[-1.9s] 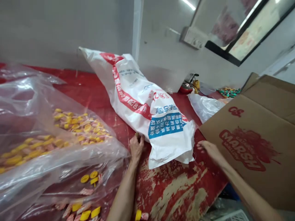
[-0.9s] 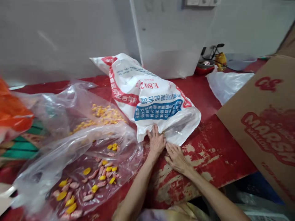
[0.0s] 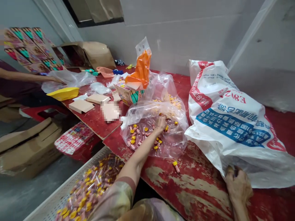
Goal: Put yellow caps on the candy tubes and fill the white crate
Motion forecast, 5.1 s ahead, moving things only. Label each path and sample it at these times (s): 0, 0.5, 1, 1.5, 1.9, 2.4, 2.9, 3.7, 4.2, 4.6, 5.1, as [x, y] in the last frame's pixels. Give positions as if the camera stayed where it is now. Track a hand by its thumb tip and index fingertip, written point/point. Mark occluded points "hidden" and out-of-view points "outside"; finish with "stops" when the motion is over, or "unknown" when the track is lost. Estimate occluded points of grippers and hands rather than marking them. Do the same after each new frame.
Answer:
white printed woven sack: [230, 120] [226, 110] stops
yellow cap with pink candy: hidden hidden hidden [173, 126] [185, 158] [199, 177] [198, 180] [199, 192] [201, 191] [201, 191] [216, 204]
clear plastic tube: hidden hidden hidden hidden [244, 180] [218, 187] [208, 187] [206, 198] [205, 198] [204, 197] [224, 211]
left hand: [164, 120]/[167, 118] [175, 122]/[175, 120] [174, 123]/[175, 121] [170, 126]/[174, 125] [186, 156]/[184, 155] [200, 176]/[196, 171] [198, 179]/[196, 175] [198, 190]/[198, 190] [197, 190]/[203, 193] [197, 197]/[206, 196] [189, 190]/[198, 188]
right hand: [230, 166]/[235, 165] [232, 166]/[236, 164] [233, 167]/[236, 163] [232, 167]/[236, 163] [238, 179]/[239, 173] [223, 188]/[226, 181] [209, 190]/[212, 186] [203, 200]/[200, 191] [206, 194]/[202, 194] [206, 195]/[204, 194] [220, 208]/[219, 208]

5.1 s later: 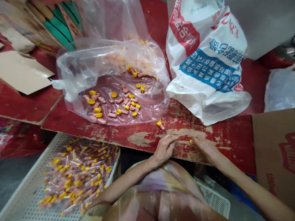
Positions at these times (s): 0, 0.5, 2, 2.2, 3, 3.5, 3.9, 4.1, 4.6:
yellow cap with pink candy: [191, 142] hidden [188, 143] [187, 144] [158, 145] hidden hidden hidden hidden
clear plastic tube: [196, 144] hidden [192, 145] [191, 146] [163, 146] hidden hidden hidden hidden
yellow cap with pink candy: [160, 125] [160, 125] [160, 125] [160, 125] [160, 125] [160, 125] [160, 125] [161, 126] [163, 131]
left hand: [174, 143]/[181, 138] [173, 141]/[183, 137] [172, 144]/[179, 139] [172, 144]/[178, 138] [161, 145]/[162, 140] [85, 159]/[85, 158] [151, 132]/[160, 127] [159, 129]/[165, 128] [163, 133]/[166, 131]

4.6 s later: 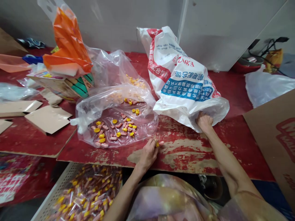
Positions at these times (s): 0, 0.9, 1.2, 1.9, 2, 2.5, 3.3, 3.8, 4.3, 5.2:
yellow cap with pink candy: [158, 144] [170, 145] [172, 146] [182, 149] [180, 149] [133, 157] hidden hidden hidden hidden
clear plastic tube: hidden [182, 145] [177, 148] [186, 150] [184, 150] [141, 158] hidden hidden hidden hidden
yellow cap with pink candy: hidden hidden hidden hidden hidden hidden hidden hidden [160, 136] [180, 147]
clear plastic tube: hidden hidden hidden hidden hidden hidden hidden [195, 141] [173, 136] [184, 148]
left hand: [157, 146]/[160, 144] [172, 147]/[169, 144] [172, 151]/[173, 143] [161, 146]/[163, 138] [164, 146]/[165, 139] [137, 155]/[137, 153] [119, 121]/[123, 120] [127, 106]/[129, 103] [159, 138]/[161, 135] [160, 144]/[164, 140]
right hand: [198, 118]/[200, 115] [182, 147]/[183, 142] [177, 150]/[173, 145] [183, 151]/[184, 152] [181, 149]/[183, 151] [188, 136]/[184, 133] [203, 122]/[208, 118] [198, 137]/[200, 136] [173, 137]/[173, 133] [184, 151]/[180, 150]

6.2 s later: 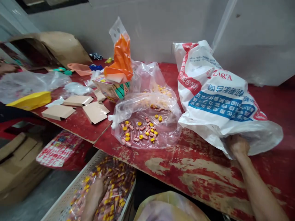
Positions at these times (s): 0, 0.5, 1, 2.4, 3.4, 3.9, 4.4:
clear plastic tube: hidden [237, 142] [211, 159] hidden hidden hidden hidden
clear plastic tube: hidden hidden hidden hidden hidden [248, 153] [227, 175]
left hand: [110, 176]/[110, 179] [160, 114]/[163, 112] [164, 116]/[165, 112] [182, 153]/[186, 153] [107, 181]/[106, 181] [149, 118]/[153, 117] [153, 107]/[154, 107]
right hand: [229, 136]/[231, 138] [228, 140]/[236, 138] [213, 160]/[215, 157] unknown

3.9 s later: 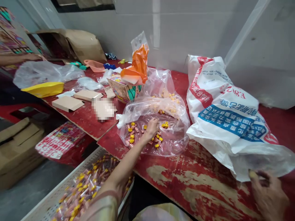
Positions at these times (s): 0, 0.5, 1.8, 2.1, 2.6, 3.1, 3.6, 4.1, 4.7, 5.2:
yellow cap with pink candy: hidden [160, 112] [202, 179] [203, 178] [166, 172] hidden hidden hidden hidden hidden
clear plastic tube: [258, 176] [234, 197] [207, 184] [207, 182] [173, 176] hidden hidden hidden hidden hidden
yellow cap with pink candy: hidden hidden hidden hidden hidden hidden hidden [160, 115] [231, 182] [226, 169]
clear plastic tube: hidden hidden hidden hidden hidden hidden hidden [252, 179] [245, 187] [245, 186]
left hand: [157, 123]/[160, 122] [162, 112]/[162, 112] [187, 171]/[191, 175] [187, 169]/[190, 168] [169, 169]/[167, 168] [110, 174]/[110, 176] [159, 114]/[161, 114] [160, 116]/[160, 116] [225, 174]/[230, 180] [226, 172]/[230, 170]
right hand: [252, 171]/[255, 172] [229, 196]/[229, 191] [211, 183]/[207, 183] [208, 181]/[206, 182] [220, 177]/[214, 166] [232, 158]/[235, 162] [245, 185]/[245, 179] [254, 175]/[252, 170] [247, 181]/[247, 177] [247, 176]/[243, 185]

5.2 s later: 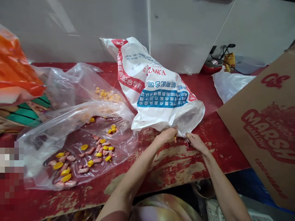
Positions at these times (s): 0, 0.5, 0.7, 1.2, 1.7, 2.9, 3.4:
yellow cap with pink candy: [175, 138] [176, 141] [178, 142] [169, 152] [168, 163] [160, 160] [160, 165]
clear plastic tube: [188, 141] [201, 145] [194, 147] [177, 152] [171, 164] [165, 163] [165, 165]
left hand: [175, 140]/[178, 136] [174, 139]/[178, 139] [174, 141]/[178, 142] [167, 150]/[167, 149] [159, 165]/[166, 163] [148, 168]/[153, 161] [146, 168]/[149, 163]
right hand: [186, 134]/[187, 141] [201, 144]/[200, 142] [197, 151]/[195, 146] [178, 156]/[176, 151] [168, 163]/[170, 163] [162, 158]/[166, 163] [163, 167]/[164, 167]

